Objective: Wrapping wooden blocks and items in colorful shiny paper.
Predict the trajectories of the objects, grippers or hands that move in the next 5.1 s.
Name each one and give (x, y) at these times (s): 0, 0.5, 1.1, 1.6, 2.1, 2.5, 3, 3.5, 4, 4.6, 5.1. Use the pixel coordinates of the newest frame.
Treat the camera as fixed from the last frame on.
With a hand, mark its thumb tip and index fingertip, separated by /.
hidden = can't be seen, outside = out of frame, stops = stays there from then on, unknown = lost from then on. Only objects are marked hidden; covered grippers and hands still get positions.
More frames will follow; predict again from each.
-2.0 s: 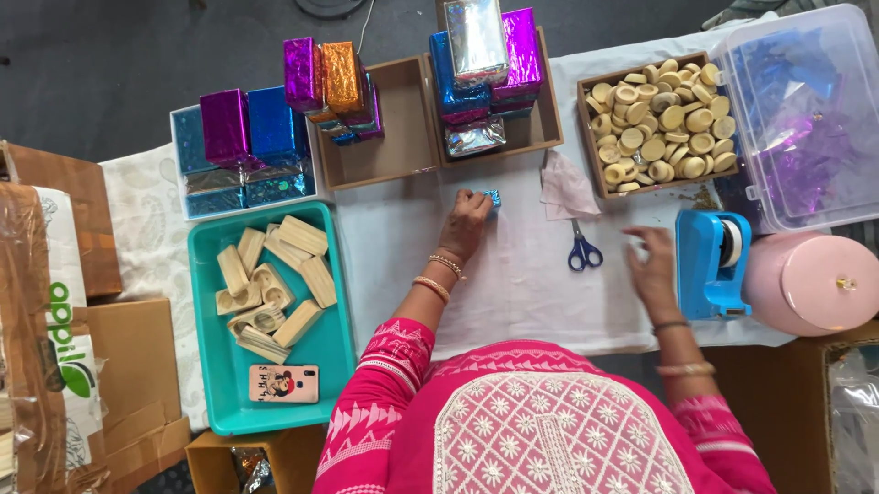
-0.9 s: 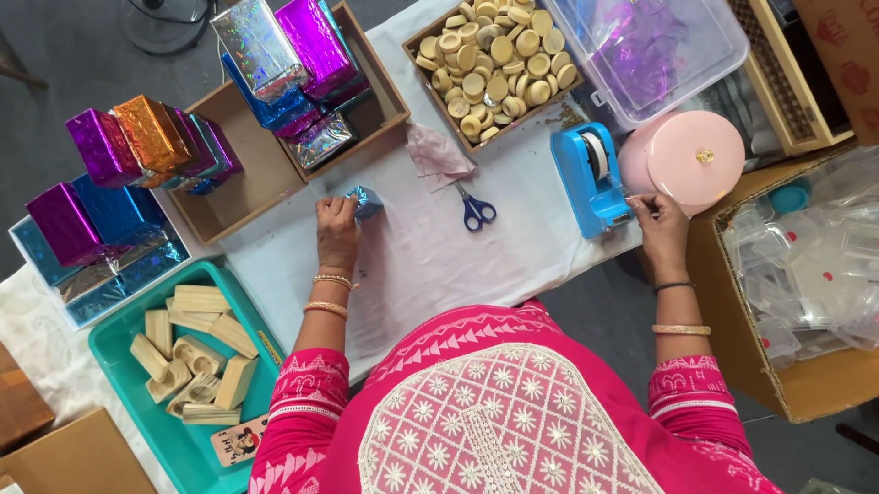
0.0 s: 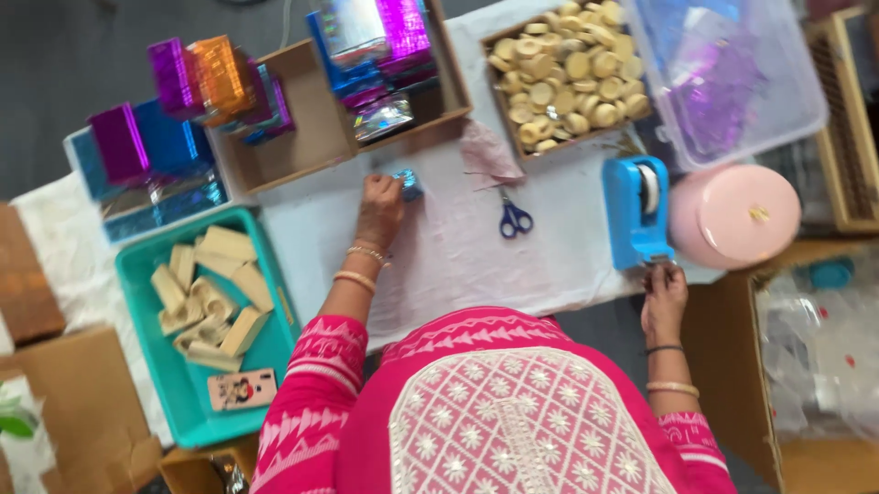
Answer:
wooden block in shiny blue paper: (407, 182) (405, 189) (405, 189) (404, 185) (404, 190) (405, 187) (411, 191) (414, 188) (418, 185) (431, 189) (426, 188)
left hand: (397, 195)/(402, 187) (403, 199)/(403, 187) (409, 204)/(405, 193) (411, 208)/(405, 190) (395, 200)/(393, 180) (395, 198)/(395, 178) (401, 200)/(400, 178) (410, 207)/(405, 179) (407, 198)/(394, 177) (428, 218)/(412, 191) (429, 198)/(416, 173)
right hand: (653, 266)/(656, 268) (521, 233)/(528, 230) (406, 181)/(407, 175) (405, 180)/(405, 174) (403, 184)/(404, 176) (406, 184)/(407, 166) (410, 184)/(424, 168) (422, 176)/(424, 176) (451, 187)/(457, 173) (437, 201)/(437, 173) (441, 197)/(434, 173)

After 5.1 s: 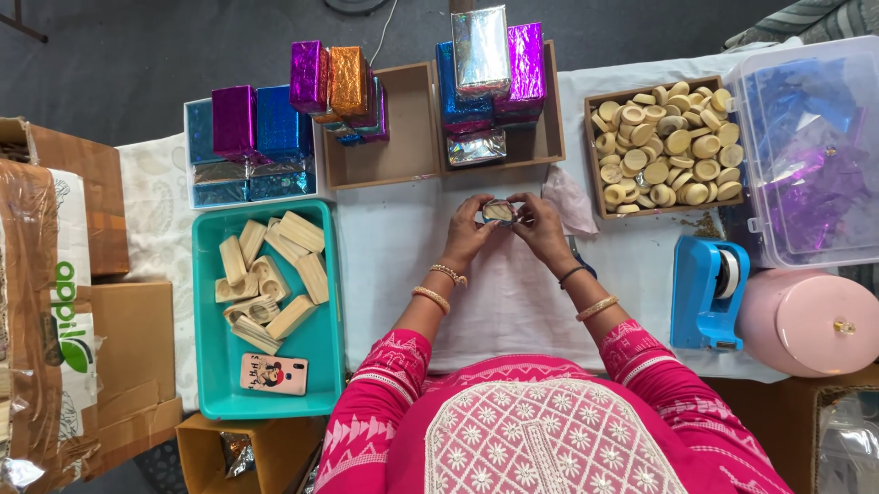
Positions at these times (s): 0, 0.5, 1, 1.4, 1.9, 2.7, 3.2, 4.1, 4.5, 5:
left hand: (497, 222)/(492, 196) (508, 222)/(502, 194) (510, 222)/(509, 199) (515, 222)/(508, 198) (510, 221)/(510, 201) (503, 218)/(503, 187) (509, 218)/(505, 191) stops
right hand: (510, 224)/(510, 201) (518, 216)/(518, 199) (530, 203)/(528, 194) (516, 209)/(521, 194) (538, 203)/(538, 194) (517, 214)/(517, 201) (519, 204)/(521, 196) (520, 216)/(517, 201) (515, 213)/(512, 200) (520, 218)/(524, 206)

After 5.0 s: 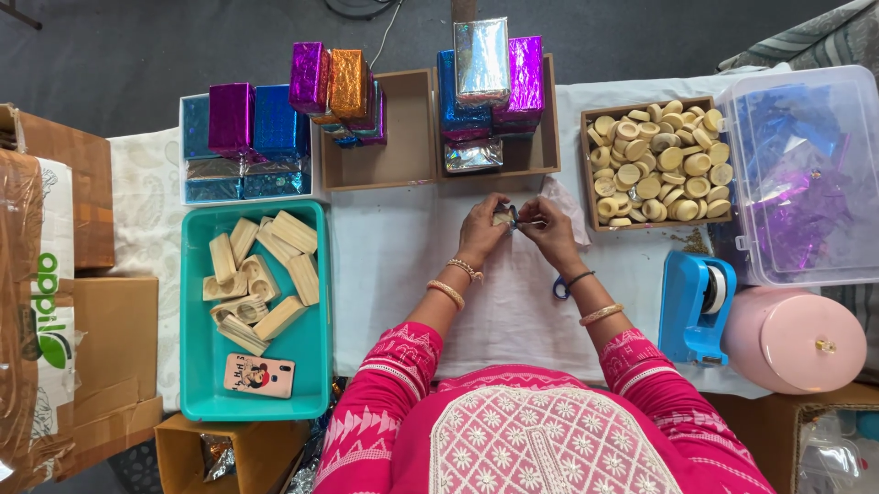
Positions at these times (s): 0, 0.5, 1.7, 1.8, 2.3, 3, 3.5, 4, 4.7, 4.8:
left hand: (507, 223)/(506, 201) (506, 222)/(506, 201) (497, 227)/(493, 210) (497, 226)/(493, 210) (496, 220)/(497, 215) (496, 221)/(498, 216) (499, 218)/(500, 211) (487, 216)/(501, 204) stops
right hand: (519, 226)/(524, 214) (515, 221)/(520, 207) (514, 226)/(513, 207) stops

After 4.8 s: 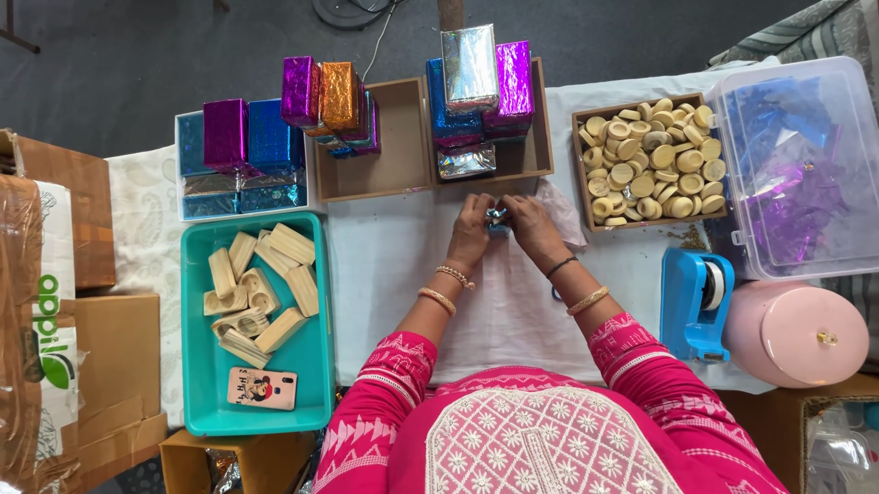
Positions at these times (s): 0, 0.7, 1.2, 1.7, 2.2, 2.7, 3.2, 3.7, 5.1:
left hand: (485, 217)/(492, 204) (495, 224)/(492, 222) (488, 222)/(492, 220) (502, 233)/(503, 210) (501, 234)/(502, 214) (491, 230)/(502, 218) (499, 232)/(502, 215) (496, 231)/(501, 216) (497, 224)/(501, 215)

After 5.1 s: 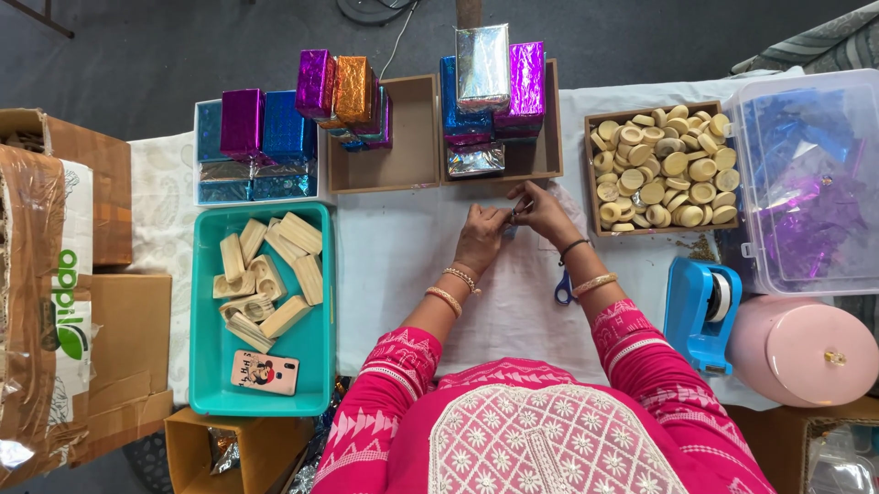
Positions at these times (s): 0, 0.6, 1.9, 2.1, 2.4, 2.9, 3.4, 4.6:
right hand: (511, 220)/(511, 197) (552, 217)/(555, 206) (728, 359)/(734, 363) (733, 360)/(737, 361) (728, 367)/(747, 369) (717, 375)/(731, 380) (617, 360)/(621, 355) (518, 220)/(519, 217)

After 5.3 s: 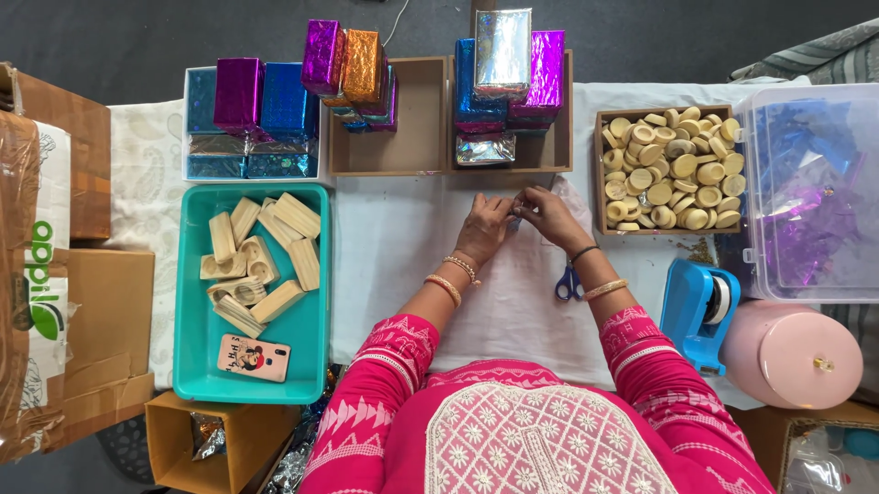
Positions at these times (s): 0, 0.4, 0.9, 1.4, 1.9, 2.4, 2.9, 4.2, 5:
right hand: (515, 210)/(517, 206) (514, 211)/(521, 192) (534, 203)/(531, 207) (521, 213)/(524, 196) (522, 216)/(529, 201) (532, 204)/(539, 200) (522, 211)/(533, 197) (522, 211)/(533, 203) (725, 352)/(740, 359)

